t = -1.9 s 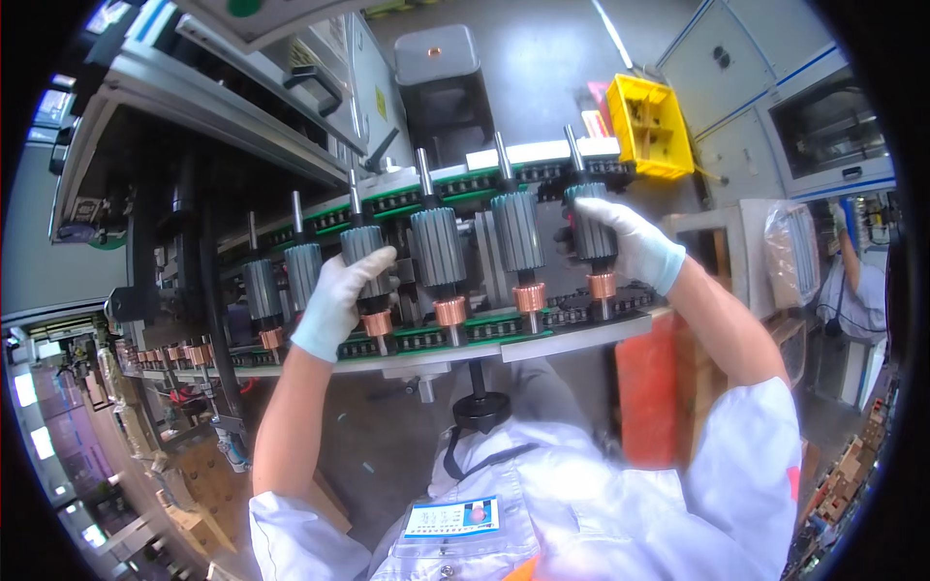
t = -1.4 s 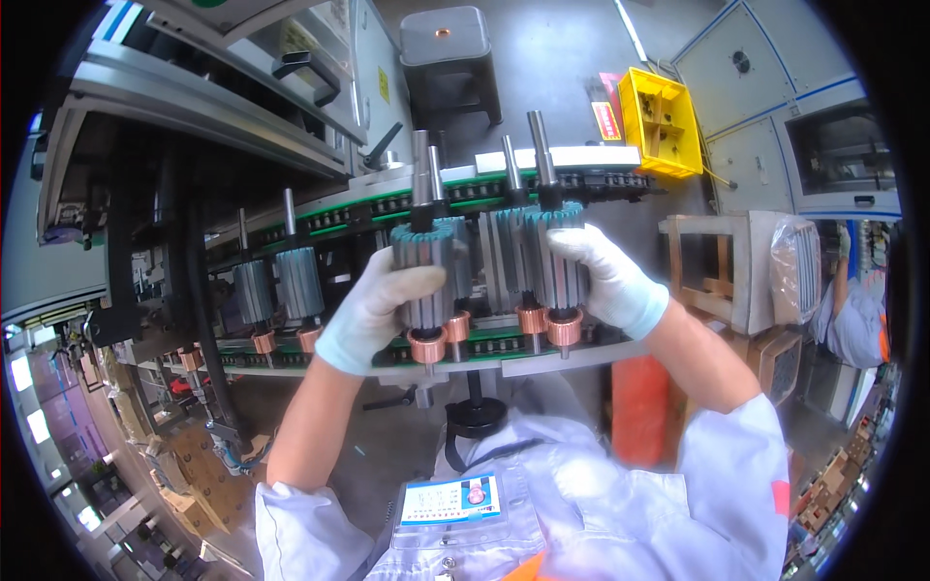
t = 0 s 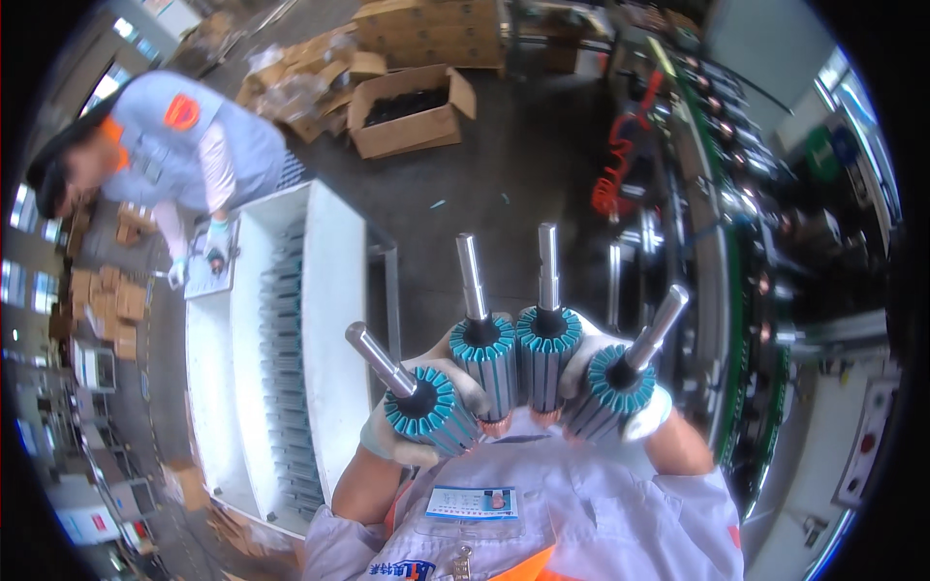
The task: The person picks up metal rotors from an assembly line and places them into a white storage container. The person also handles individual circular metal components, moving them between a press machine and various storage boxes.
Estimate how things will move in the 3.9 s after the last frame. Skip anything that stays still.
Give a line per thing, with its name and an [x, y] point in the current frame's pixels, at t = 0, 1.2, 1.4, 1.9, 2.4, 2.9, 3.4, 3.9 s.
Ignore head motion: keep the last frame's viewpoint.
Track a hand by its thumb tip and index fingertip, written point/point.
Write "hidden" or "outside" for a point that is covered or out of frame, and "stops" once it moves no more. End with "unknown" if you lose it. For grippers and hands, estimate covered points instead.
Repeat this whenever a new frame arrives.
bunch of four metal rotors: [517, 370] [255, 249] [260, 257] [251, 394] [284, 500] [311, 492] hidden hidden
left hand: [432, 469]/[475, 405] [244, 271]/[250, 258] [246, 265]/[256, 255] [240, 409]/[246, 401] [278, 504]/[284, 499] [311, 508]/[325, 525] [279, 504]/[264, 510] [404, 171]/[405, 164]
right hand: [631, 450]/[568, 390] [254, 228]/[260, 242] [255, 240]/[266, 248] [244, 373]/[250, 382] [273, 494]/[279, 494] [293, 470]/[297, 451] [293, 436]/[292, 437] [431, 132]/[431, 140]

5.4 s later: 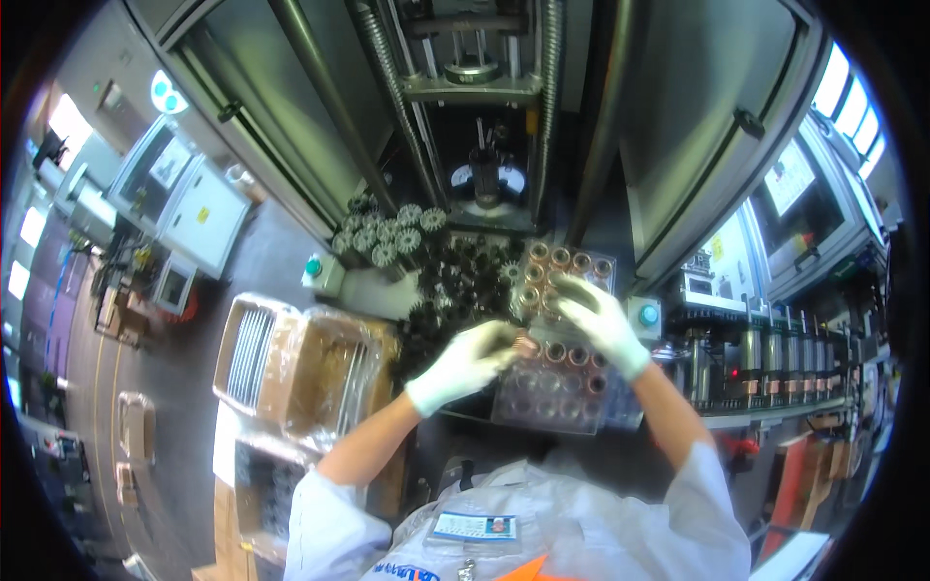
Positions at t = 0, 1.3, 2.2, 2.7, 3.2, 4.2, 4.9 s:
assembled metal rotor: [485, 171] [718, 348] hidden hidden hidden hidden hidden
copper commutator ring: [525, 347] [486, 185] [483, 194] [469, 188] hidden hidden hidden
black plastic end insulator: hidden hidden hidden [447, 270] [470, 266] [493, 160] hidden
slotted steel rotor core: hidden hidden hidden [377, 261] [383, 261] [408, 216] [486, 152]
left hand: [519, 357]/[520, 344] [486, 195]/[484, 188] [486, 210]/[487, 194] [318, 276]/[319, 256] [386, 277]/[389, 256] [406, 237]/[389, 220] [492, 154]/[486, 136]
right hand: [563, 308]/[559, 278] [709, 346]/[732, 345] [538, 366]/[543, 339] [449, 288]/[450, 268] [478, 276]/[470, 259] [508, 151]/[505, 143] [514, 292]/[515, 274]

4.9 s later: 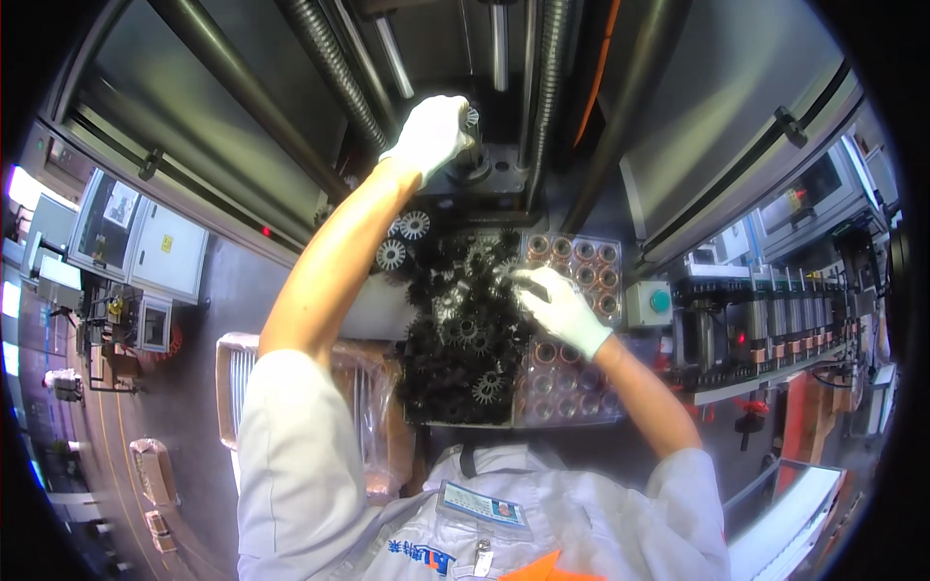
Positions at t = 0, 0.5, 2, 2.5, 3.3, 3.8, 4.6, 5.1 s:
black plastic end insulator: [507, 279] [425, 294] [461, 138] [471, 143] [471, 143] [471, 143] hidden hidden
steel shaft: hidden hidden [318, 318] [439, 64] hidden hidden hidden hidden
copper commutator ring: hidden hidden [546, 353] [546, 353] [546, 353] [546, 353] [505, 454] [363, 548]
left hand: [471, 140]/[460, 120] [391, 240]/[380, 234] [348, 336]/[340, 320] [467, 95]/[469, 88] [480, 227]/[469, 181] [600, 394]/[604, 379] [503, 482]/[500, 466] [364, 565]/[356, 563]
right hand: [519, 296]/[516, 274] [441, 308]/[431, 292] [487, 151]/[465, 128] [588, 277]/[579, 249] [700, 297]/[709, 269] [663, 330]/[665, 307] [514, 413]/[493, 397] [303, 519]/[280, 515]

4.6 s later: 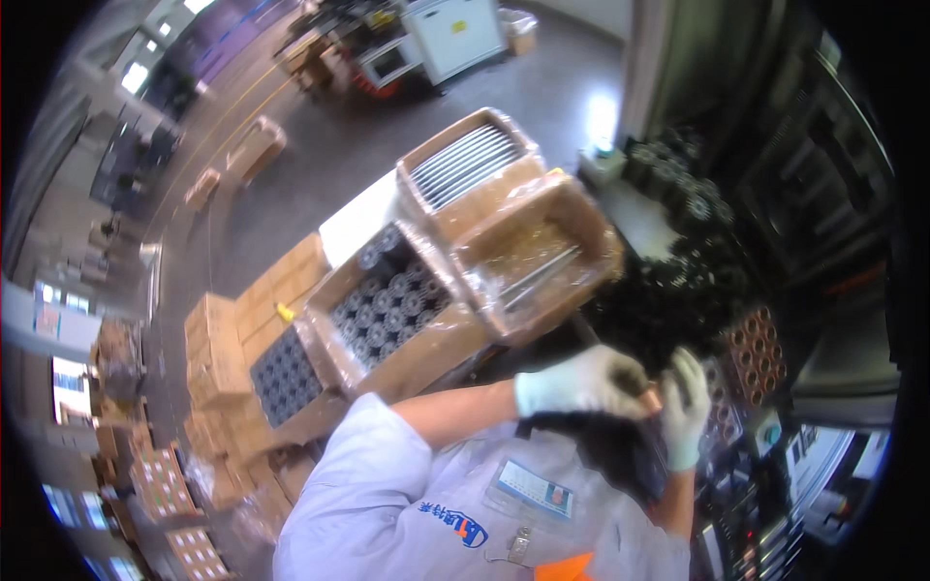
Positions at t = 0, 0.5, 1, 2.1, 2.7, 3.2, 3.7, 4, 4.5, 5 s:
copper commutator ring: [650, 399] [398, 350] [392, 351] [376, 347] [372, 341] [376, 338] [382, 306] [494, 319] [580, 316] [654, 276]
pair of slotted steel rotor cores: [381, 247] [363, 251] [362, 247] [610, 160] hidden hidden hidden hidden hidden hidden
pair of slotted steel rotor cores: hidden hidden hidden hidden [417, 286] [424, 285] [470, 214] [650, 213] [664, 203] [665, 203]
left hand: [646, 413]/[644, 403] [391, 362]/[385, 353] [390, 361]/[385, 355] [382, 357]/[370, 353] [382, 353]/[368, 349] [384, 351]/[372, 346] [384, 317]/[379, 308] [490, 331]/[485, 317] [573, 327]/[574, 314] [643, 281]/[647, 275]
right hand: [670, 384]/[675, 357] [393, 277]/[378, 253] [374, 279]/[366, 255] [600, 169]/[607, 152] [446, 298]/[438, 306] [448, 302]/[439, 296] [473, 259]/[472, 230] [633, 242]/[638, 225] [674, 223]/[684, 200] [762, 216]/[786, 224]

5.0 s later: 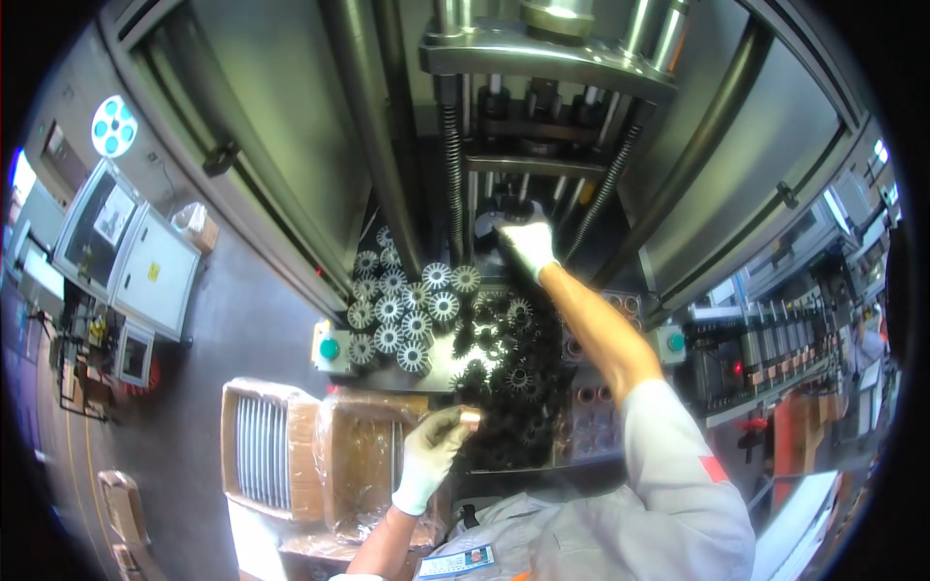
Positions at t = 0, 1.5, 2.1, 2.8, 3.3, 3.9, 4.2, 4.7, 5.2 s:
copper commutator ring: [469, 417] [504, 242] [526, 247] hidden hidden hidden hidden hidden hidden
assembled metal rotor: [514, 221] [723, 346] hidden hidden hidden hidden hidden hidden hidden
black plastic end insulator: hidden hidden [553, 349] [543, 348] [534, 303] [509, 206] hidden hidden hidden
slotted steel rotor core: hidden hidden hidden [403, 361] [403, 362] [429, 335] [494, 226] [511, 185] [517, 214]
black plastic end insulator: hidden hidden hidden hidden hidden hidden hidden [505, 369] [536, 368]
left hand: [465, 425]/[463, 409] [498, 256]/[486, 237] [420, 287]/[414, 252] [409, 379]/[411, 355] [407, 384]/[408, 364] [435, 361]/[417, 344] [485, 253]/[467, 237] [516, 188]/[512, 167] [517, 237]/[510, 210]
right hand: [494, 225]/[517, 199] [708, 352]/[727, 336] [561, 374]/[552, 350] [555, 357]/[547, 353] [544, 317]/[535, 296] [521, 199]/[512, 180] [521, 280]/[517, 255] [514, 386]/[509, 381] [545, 377]/[528, 360]

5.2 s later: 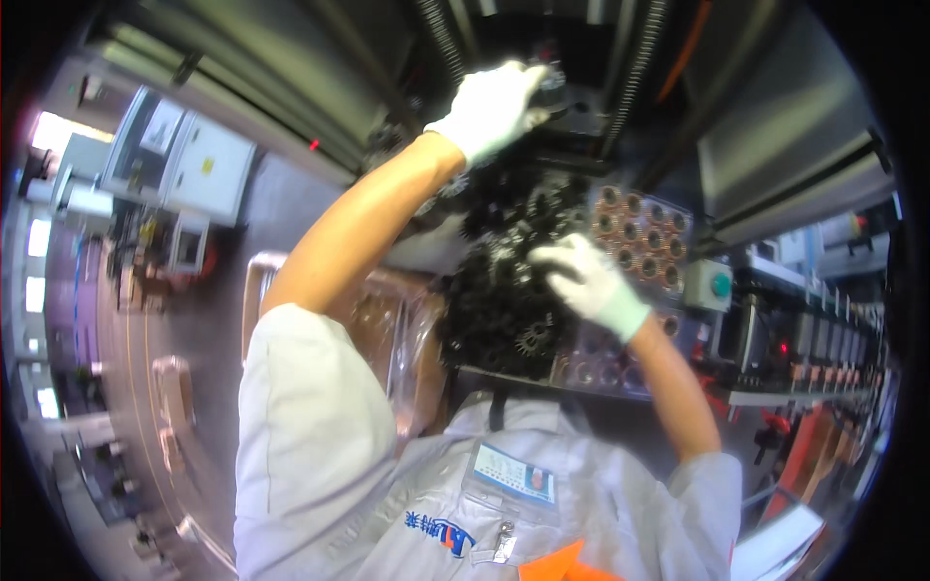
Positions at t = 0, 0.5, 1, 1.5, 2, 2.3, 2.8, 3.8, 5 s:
black plastic end insulator: [541, 267] [555, 206] [543, 70] [546, 71] [546, 74] [546, 76] [547, 79] hidden hidden
steel shaft: hidden [400, 338] [387, 347] [395, 196] outside outside hidden hidden hidden
copper commutator ring: hidden hidden hidden hidden hidden hidden [587, 309] [583, 305] [365, 451]
left hand: [540, 114]/[534, 83] [404, 347]/[390, 336] [390, 373]/[393, 367] [414, 235]/[412, 221] outside outside [423, 272]/[423, 243] [579, 317]/[573, 307] [368, 458]/[367, 450]
right hand: [554, 281]/[537, 257] [555, 208]/[551, 189] [563, 70]/[559, 56] [569, 91]/[547, 71] [643, 286]/[642, 259] [686, 353]/[687, 331] [718, 299]/[716, 282] [634, 355]/[640, 334] [418, 339]/[417, 339]

